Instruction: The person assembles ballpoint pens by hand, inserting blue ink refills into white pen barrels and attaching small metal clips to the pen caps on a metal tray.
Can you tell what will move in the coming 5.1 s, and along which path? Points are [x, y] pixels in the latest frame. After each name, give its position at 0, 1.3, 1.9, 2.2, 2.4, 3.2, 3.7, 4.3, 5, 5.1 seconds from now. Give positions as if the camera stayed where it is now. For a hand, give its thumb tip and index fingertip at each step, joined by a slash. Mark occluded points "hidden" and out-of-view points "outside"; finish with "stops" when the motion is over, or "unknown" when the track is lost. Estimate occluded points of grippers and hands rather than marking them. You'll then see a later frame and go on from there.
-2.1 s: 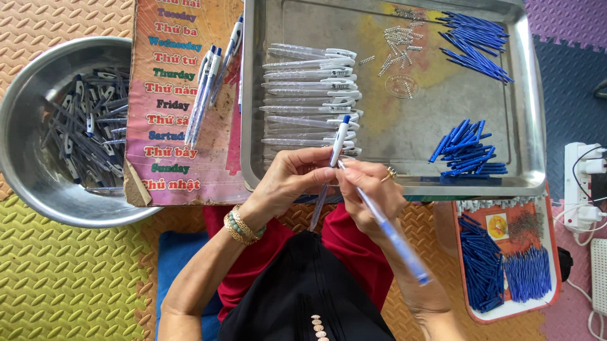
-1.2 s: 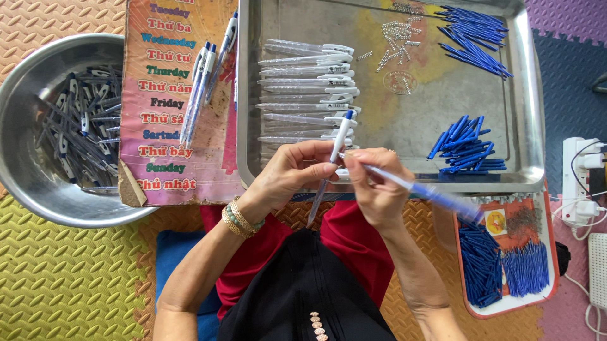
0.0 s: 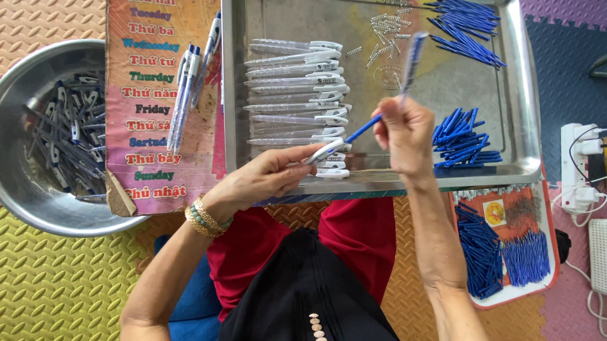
clear pen with blue top: [410, 76] [370, 115] [415, 109] [443, 110] [459, 107] [477, 78] [473, 46] [434, 44] [443, 16] [439, 19]
white and clear pen barrel: [299, 166] [296, 112] [296, 118] [297, 116] [296, 117] hidden hidden hidden hidden hidden
thin blue ink refill: hidden hidden [362, 124] [386, 121] [402, 112] [418, 89] [457, 42] [460, 40] hidden hidden
left hand: [306, 169]/[324, 147] [312, 126]/[314, 139] [292, 122]/[313, 121] [290, 122]/[308, 114] [287, 123]/[305, 116] [344, 109]/[338, 115] [389, 79]/[384, 77] [302, 38]/[312, 11] [193, 91]/[186, 71] [192, 90]/[182, 91]
right hand: [387, 99]/[377, 116] [345, 120]/[325, 128] [378, 125]/[371, 123] [408, 123]/[401, 122] [423, 115]/[417, 115] [447, 87]/[439, 92] [471, 59]/[469, 54] [434, 56]/[432, 52] [440, 30]/[432, 28] [435, 29]/[429, 29]

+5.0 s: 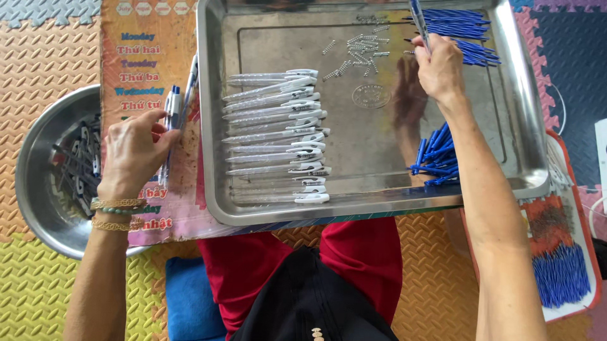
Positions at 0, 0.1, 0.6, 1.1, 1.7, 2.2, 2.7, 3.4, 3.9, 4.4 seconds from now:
clear pen with blue top: [423, 33] [420, 36] [411, 35] [396, 48] [446, 179] [381, 211] [391, 226] [398, 229] [398, 226] [395, 241]
white and clear pen barrel: [170, 137] [170, 137] [168, 134] [166, 134] [148, 117] [294, 200] [306, 202] [318, 204] stops
blue plastic pen plunger: hidden hidden hidden hidden [136, 59] [296, 140] [315, 147] [332, 157] [330, 155] [335, 149]
left hand: [176, 133]/[170, 115] [175, 132]/[167, 133] [179, 133]/[171, 115] [194, 127]/[177, 125] [164, 174]/[171, 169] [295, 236]/[305, 187] [304, 219]/[312, 177] [321, 220]/[330, 183] [323, 218]/[327, 181] [322, 212]/[328, 178]
right hand: [421, 47]/[414, 45] [417, 46]/[412, 46] [410, 44]/[403, 39] [399, 59]/[394, 47] [441, 167]/[389, 173] [328, 205]/[326, 197] [344, 206]/[341, 203] [335, 208]/[349, 207] [335, 201]/[349, 205] [349, 205]/[351, 210]

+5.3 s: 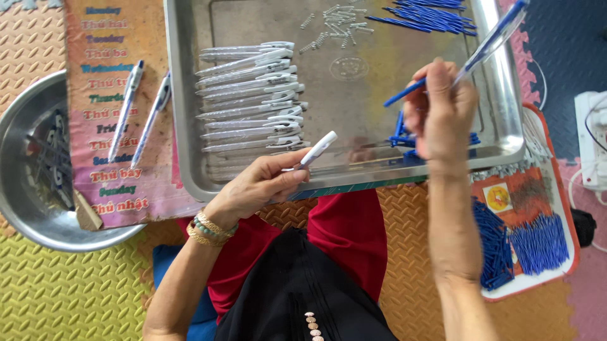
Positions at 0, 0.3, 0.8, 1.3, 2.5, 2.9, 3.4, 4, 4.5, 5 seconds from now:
clear pen with blue top: [482, 52] [451, 96] [383, 98] [416, 79] [430, 39] [436, 19] [445, 14] [401, 164] [395, 165] [384, 169]
white and clear pen barrel: [296, 169] [303, 164] [318, 112] [306, 63] [250, 101] [251, 107] hidden hidden hidden hidden
white and clear pen barrel: [125, 112] [125, 112] [125, 112] [125, 112] [125, 112] [125, 112] [122, 109] [117, 108] [280, 142] [303, 154]
blue plastic pen plunger: [406, 92] [431, 121] hidden hidden hidden hidden hidden hidden hidden hidden
blue plastic pen plunger: [140, 64] [140, 64] [140, 64] [140, 64] [140, 64] [140, 64] [136, 62] [128, 58] [277, 82] [308, 103]
thin blue ink refill: hidden hidden hidden [364, 86] [393, 53] [420, 33] hidden hidden hidden hidden
left hand: [303, 175]/[322, 150] [305, 170]/[316, 144] [335, 109]/[330, 114] [308, 57]/[304, 59] [249, 111]/[253, 95] [220, 117]/[222, 97] [140, 116]/[129, 98] [117, 107]/[118, 96] [279, 149]/[290, 123] [305, 163]/[312, 136]
right hand: [434, 64]/[416, 85] [434, 101]/[437, 121] [358, 97]/[335, 106] [380, 90]/[374, 92] [413, 49]/[413, 46] [437, 35]/[433, 31] [422, 27]/[417, 23] [386, 157]/[354, 151] [351, 148]/[361, 148] [328, 153]/[337, 153]

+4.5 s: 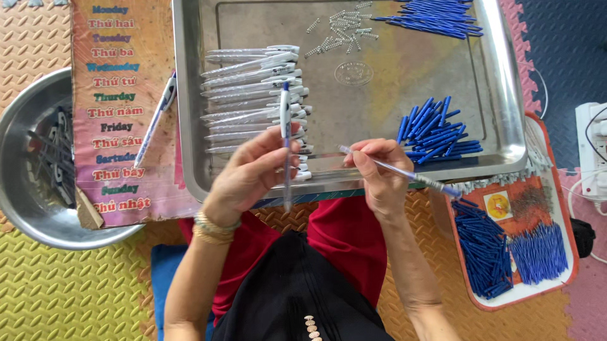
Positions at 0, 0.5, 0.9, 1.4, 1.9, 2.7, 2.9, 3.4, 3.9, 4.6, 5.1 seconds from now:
clear pen with blue top: [400, 171] [389, 175] [389, 178] [393, 175] [364, 203] [386, 180] [358, 199] [388, 90] [407, 56] [460, 96] [401, 82]
white and clear pen barrel: [286, 146] [308, 158] [312, 162] [311, 163] [310, 162] [312, 160] [309, 157] [316, 160] [314, 167] stops
blue plastic pen plunger: [285, 86] [314, 108] [322, 115] [318, 116] [321, 111] [327, 112] [321, 107] [336, 112] [361, 104] [430, 123] hidden
left hand: [285, 152]/[297, 127] [311, 167]/[319, 140] [318, 171]/[324, 143] [319, 174]/[323, 146] [320, 169]/[324, 141] [319, 171]/[324, 140] [319, 165]/[321, 134] [321, 168]/[325, 142] [317, 170]/[331, 146] [315, 167]/[323, 147] [317, 168]/[325, 151]
right hand: [356, 153]/[366, 154] [334, 157]/[343, 158] [329, 157]/[340, 159] [329, 157]/[341, 157] [322, 165]/[328, 164] [325, 155]/[336, 156] [316, 160]/[321, 161] [359, 105]/[345, 99] [380, 67]/[371, 88] [440, 108]/[438, 102] [377, 100]/[367, 107]

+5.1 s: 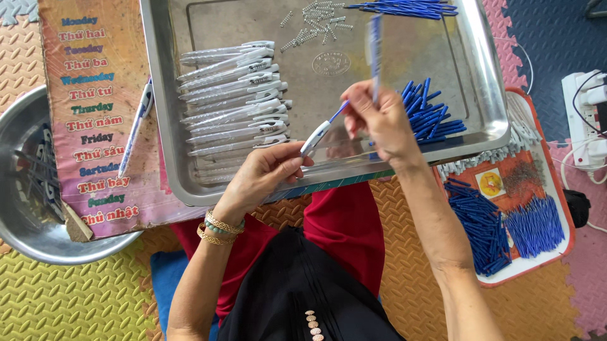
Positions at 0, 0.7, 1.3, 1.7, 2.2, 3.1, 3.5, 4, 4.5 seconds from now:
clear pen with blue top: [376, 68] [459, 31] [390, 87] [396, 99] [394, 99] [389, 105] [397, 110] [403, 127] [371, 147]
white and clear pen barrel: [292, 163] [298, 161] [290, 138] [274, 105] [255, 66] hidden hidden hidden hidden
white and clear pen barrel: [135, 129] [135, 129] [135, 129] [135, 129] [135, 129] [131, 123] [113, 107] [289, 145] [295, 151]
blue plastic pen plunger: hidden hidden hidden hidden hidden [146, 80] [88, 49] [284, 90] [295, 103]
thin blue ink refill: [336, 114] [404, 42] stops
left hand: [300, 162]/[308, 144] [301, 163]/[312, 145] [294, 146]/[306, 128] [299, 62]/[295, 71] [266, 52]/[275, 58] [134, 128]/[130, 119] [120, 119]/[115, 105] [288, 152]/[297, 134] [296, 160]/[302, 131]
right hand: [353, 89]/[345, 97] [442, 21]/[432, 28] [368, 98]/[359, 93] [368, 109]/[357, 104] [366, 109]/[357, 106] [362, 110]/[354, 108] [380, 114]/[357, 128] [375, 116]/[361, 129] [314, 139]/[326, 143]

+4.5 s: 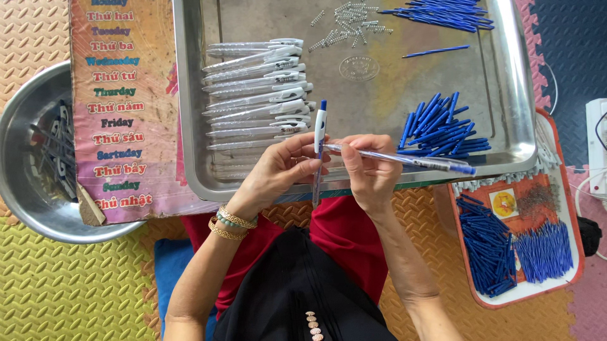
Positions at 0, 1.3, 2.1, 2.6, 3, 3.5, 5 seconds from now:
clear pen with blue top: [398, 158] [377, 184] [415, 143] [397, 166] [393, 165] [362, 194] [466, 99]
blue plastic pen plunger: [323, 105] [321, 102] [336, 109] [332, 110] [330, 110] [323, 105] [444, 126]
left hand: [319, 164]/[327, 134] [317, 161]/[323, 132] [319, 161]/[327, 140] [320, 163]/[328, 143] [320, 164]/[326, 138] [316, 162]/[319, 134] [328, 165]/[336, 143]
right hand: [340, 145]/[351, 149] [331, 156]/[334, 156] [394, 135]/[362, 134] [341, 152]/[354, 154] [339, 150]/[350, 152] [322, 156]/[328, 161] [450, 106]/[455, 113]

